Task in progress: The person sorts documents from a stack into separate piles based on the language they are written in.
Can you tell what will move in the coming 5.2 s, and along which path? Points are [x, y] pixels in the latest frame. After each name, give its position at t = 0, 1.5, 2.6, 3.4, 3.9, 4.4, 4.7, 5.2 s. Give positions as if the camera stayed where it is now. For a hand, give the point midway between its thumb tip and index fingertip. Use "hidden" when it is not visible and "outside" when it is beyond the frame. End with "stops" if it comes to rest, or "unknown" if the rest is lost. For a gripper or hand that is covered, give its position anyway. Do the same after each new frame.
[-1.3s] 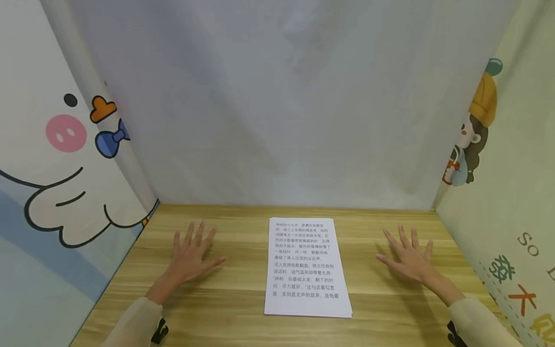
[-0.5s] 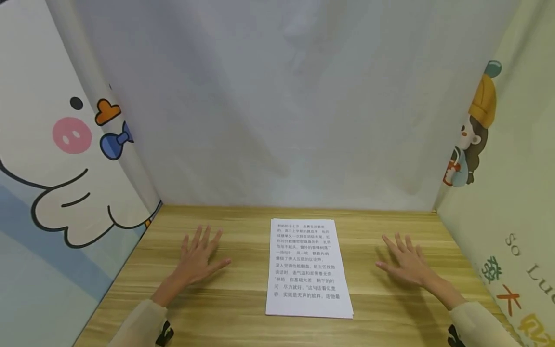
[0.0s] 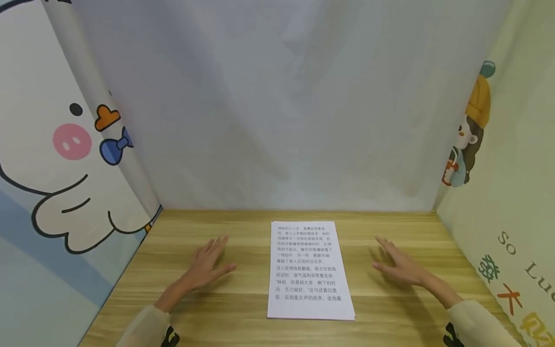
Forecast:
white sheet with Chinese text: [307, 265] [307, 265] [307, 263] [307, 264] [304, 256] [293, 253] [276, 253] [243, 252]
left hand: [231, 245] [269, 257] [270, 254] [272, 257] [267, 255] [255, 254] [240, 255] [210, 252]
right hand: [366, 246] [335, 255] [333, 252] [335, 256] [334, 254] [323, 252] [308, 250] [277, 248]

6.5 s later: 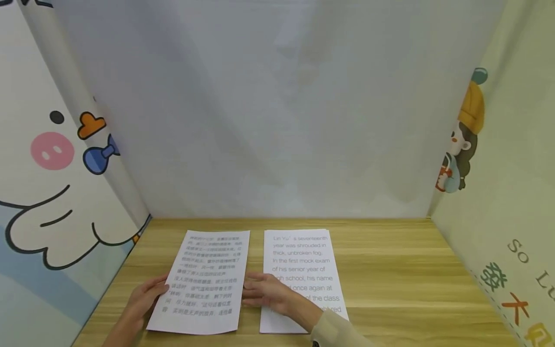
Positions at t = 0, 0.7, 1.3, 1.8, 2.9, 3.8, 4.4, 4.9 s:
left hand: [173, 273] [168, 266] [229, 269] [254, 274] [262, 274] [261, 275] [259, 274] [260, 269]
right hand: [244, 274] [261, 275] [318, 270] [338, 268] [337, 271] [329, 273] [330, 268] [333, 265]

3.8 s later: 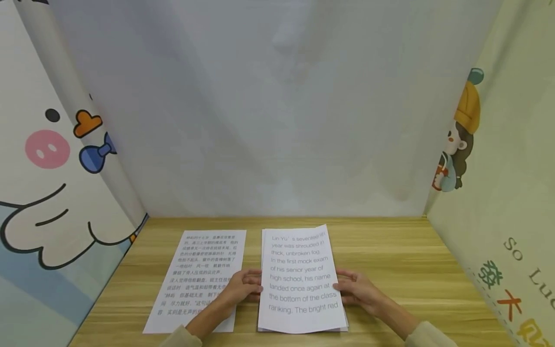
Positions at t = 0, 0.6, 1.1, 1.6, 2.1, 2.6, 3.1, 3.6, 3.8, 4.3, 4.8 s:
white sheet with English text: [298, 278] [297, 270] [300, 265] [310, 265] [331, 263] [361, 264] [385, 270] [389, 277] stops
left hand: [259, 274] [257, 272] [258, 268] [269, 266] [290, 265] [318, 266] [341, 269] [347, 273] [347, 274] [344, 275] [340, 268]
right hand: [327, 272] [328, 267] [331, 264] [340, 264] [358, 263] [389, 265] [411, 269] [409, 272] [411, 273] [416, 272] [419, 273]

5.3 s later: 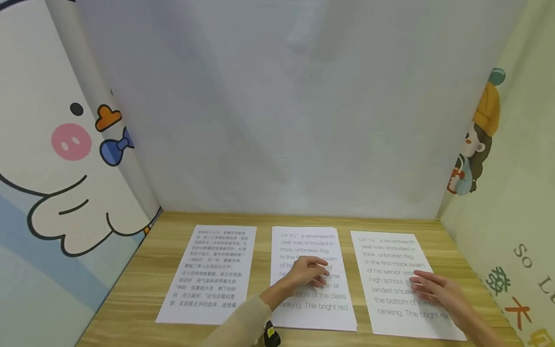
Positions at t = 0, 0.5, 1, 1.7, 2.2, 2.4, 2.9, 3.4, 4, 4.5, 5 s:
white sheet with English text: [308, 274] [308, 274] [308, 274] [308, 274] [308, 274] [308, 274] [308, 274] [309, 273] [305, 274] [307, 272] [313, 262]
left hand: [320, 262] [281, 258] [264, 266] [271, 268] [271, 269] [271, 269] [271, 268] [270, 265] [269, 267] [269, 267] [272, 261]
right hand: [403, 269] [372, 265] [352, 265] [343, 268] [339, 272] [338, 270] [337, 269] [336, 266] [333, 263] [336, 267] [342, 261]

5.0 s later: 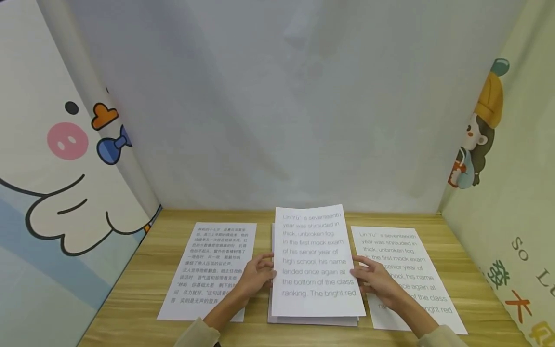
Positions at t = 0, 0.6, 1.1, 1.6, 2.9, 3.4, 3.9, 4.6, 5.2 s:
white sheet with English text: [313, 258] [324, 254] [335, 256] [351, 257] [405, 257] [403, 273] stops
left hand: [272, 257] [282, 255] [293, 256] [309, 255] [360, 255] [358, 265] [357, 268] [348, 261] [314, 250]
right hand: [343, 257] [354, 254] [365, 257] [380, 258] [433, 258] [430, 264] unknown

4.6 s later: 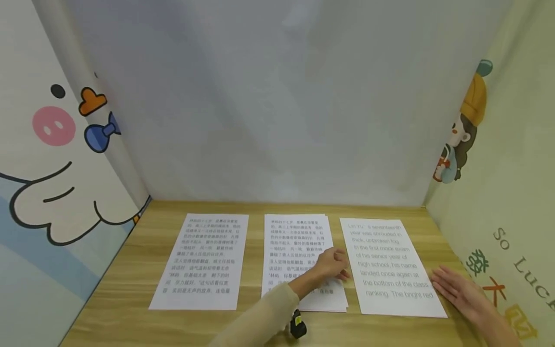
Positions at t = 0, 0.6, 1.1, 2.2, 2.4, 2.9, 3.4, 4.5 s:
left hand: [339, 252] [306, 241] [268, 250] stops
right hand: [429, 264] [397, 245] [359, 246] [334, 251] stops

